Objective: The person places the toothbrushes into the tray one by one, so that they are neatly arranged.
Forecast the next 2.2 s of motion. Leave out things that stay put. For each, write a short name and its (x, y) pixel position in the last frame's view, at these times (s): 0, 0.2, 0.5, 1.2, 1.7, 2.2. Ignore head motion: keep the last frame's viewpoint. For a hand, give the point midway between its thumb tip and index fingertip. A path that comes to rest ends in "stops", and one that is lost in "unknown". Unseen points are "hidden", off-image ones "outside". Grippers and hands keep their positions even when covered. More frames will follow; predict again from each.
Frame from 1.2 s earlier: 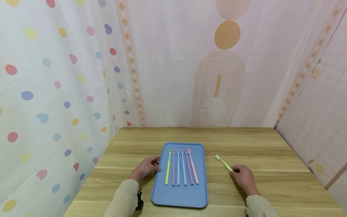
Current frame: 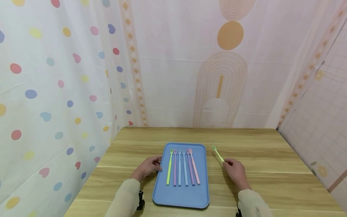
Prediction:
light green toothbrush: (220, 156) (217, 154) (210, 155) (202, 155) (198, 156) hidden
right hand: (215, 161) (212, 160) (206, 160) (195, 160) (190, 160) unknown

